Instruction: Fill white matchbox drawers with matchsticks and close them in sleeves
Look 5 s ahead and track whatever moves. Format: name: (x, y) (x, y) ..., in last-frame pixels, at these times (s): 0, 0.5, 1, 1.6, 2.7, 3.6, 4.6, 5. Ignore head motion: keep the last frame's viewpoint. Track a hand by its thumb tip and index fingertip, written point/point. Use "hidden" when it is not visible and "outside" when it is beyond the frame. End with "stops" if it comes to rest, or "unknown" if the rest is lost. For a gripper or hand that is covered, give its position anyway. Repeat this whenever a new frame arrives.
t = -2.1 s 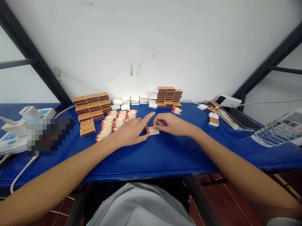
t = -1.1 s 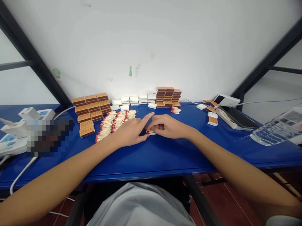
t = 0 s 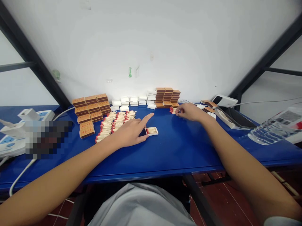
red-tipped matchstick: (174, 113) (171, 116) (151, 128) (151, 129) hidden hidden hidden hidden
right hand: (178, 114)/(177, 116) (173, 116)/(174, 118) (153, 129)/(155, 131) (153, 131)/(157, 132) (154, 133)/(148, 136) (158, 129)/(150, 133) (151, 128)/(152, 129) (153, 119)/(154, 120)

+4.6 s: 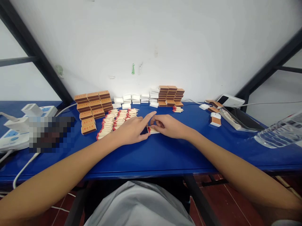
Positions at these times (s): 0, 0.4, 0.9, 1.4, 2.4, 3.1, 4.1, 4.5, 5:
white matchbox drawer: (153, 130) (152, 129) (151, 128) (151, 127) (145, 119) (146, 117) hidden hidden hidden
brown matchbox sleeve: hidden hidden hidden (170, 102) (161, 119) (157, 116) (150, 124) (152, 121) (102, 87)
left hand: (148, 133)/(155, 113) (148, 132)/(155, 112) (146, 131)/(152, 115) (150, 132)/(146, 128) (142, 122)/(140, 119) (144, 122)/(142, 118) (155, 132)/(147, 119) (152, 129)/(149, 122) (102, 93)/(97, 90)
right hand: (153, 126)/(153, 127) (155, 117)/(156, 118) (159, 108)/(159, 106) (167, 101)/(175, 106) (159, 123)/(158, 118) (154, 121)/(152, 115) (150, 115)/(144, 119) (153, 112)/(145, 114) (157, 108)/(155, 110)

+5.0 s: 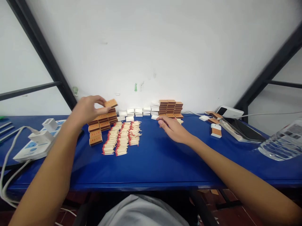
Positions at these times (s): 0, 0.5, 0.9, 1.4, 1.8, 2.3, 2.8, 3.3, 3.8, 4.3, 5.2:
brown matchbox sleeve: (111, 104) (99, 118) (96, 122) (91, 116) stops
white matchbox drawer: (130, 119) (130, 119) (130, 119) (130, 119) (130, 119) (130, 119) (130, 119) (130, 118) (132, 116) (156, 144) (154, 146)
left hand: (110, 109)/(106, 106) (100, 121)/(94, 120) (104, 123)/(98, 121) (92, 119)/(86, 118) (91, 120)/(86, 118) unknown
right hand: (159, 121)/(157, 122) (157, 123)/(158, 131) (157, 123)/(158, 132) (157, 124)/(159, 133) (157, 124)/(159, 133) (157, 124)/(159, 133) (158, 126)/(161, 131) (163, 123)/(165, 127) (180, 113)/(180, 117) (180, 122)/(181, 122) (173, 123)/(178, 122)

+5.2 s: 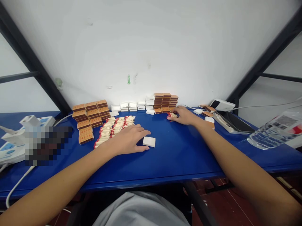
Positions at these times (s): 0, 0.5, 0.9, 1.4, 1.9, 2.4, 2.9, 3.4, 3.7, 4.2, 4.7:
white matchbox drawer: (149, 142) (149, 142) (150, 142) (149, 141) (148, 139) (147, 137) (147, 136) (148, 136) (147, 136) (148, 137) (147, 134)
small bunch of red-tipped matchsticks: (172, 117) (172, 119) (172, 125) stops
red-tipped matchstick: hidden hidden hidden hidden hidden hidden hidden hidden hidden (166, 124) (161, 121)
left hand: (147, 148)/(150, 135) (148, 148)/(149, 136) (147, 147)/(147, 137) (146, 146)/(144, 140) (145, 144)/(143, 139) (145, 142)/(142, 137) (144, 141)/(142, 137) (144, 141)/(142, 136) (144, 141)/(142, 136) (144, 141)/(142, 137) (144, 139)/(141, 135)
right hand: (167, 118)/(173, 117) (168, 118)/(173, 116) (167, 117)/(174, 121) (174, 124)/(177, 123) (173, 122)/(174, 124) (171, 123)/(172, 124) (173, 125)/(174, 125) (174, 126)/(174, 126) (172, 124)/(173, 125) (170, 126)/(172, 126) (166, 124)/(166, 125)

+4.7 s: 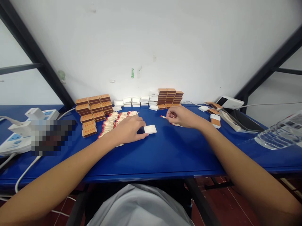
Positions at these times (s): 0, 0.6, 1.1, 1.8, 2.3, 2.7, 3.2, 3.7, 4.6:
red-tipped matchstick: (164, 117) (152, 128) hidden hidden hidden hidden hidden hidden hidden
red-tipped matchstick: hidden hidden hidden (177, 126) (174, 127) (173, 129) (156, 132) hidden hidden
left hand: (147, 134)/(144, 130) (148, 134)/(146, 130) (150, 134)/(148, 129) (151, 135)/(149, 130) stops
right hand: (169, 120)/(169, 121) (156, 129)/(157, 130) (172, 115)/(173, 117) (179, 129)/(182, 129) (176, 130)/(177, 128) (176, 131)/(178, 131) (159, 135)/(160, 135) (171, 119)/(174, 121) (176, 127)/(177, 127)

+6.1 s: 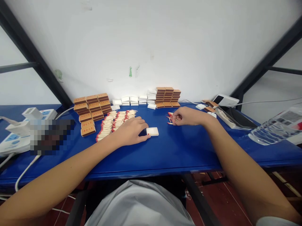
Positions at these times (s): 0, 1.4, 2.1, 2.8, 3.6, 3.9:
right hand: (174, 125)/(175, 126) (161, 124)/(162, 126) (175, 125)/(176, 125) (179, 124)/(179, 124) stops

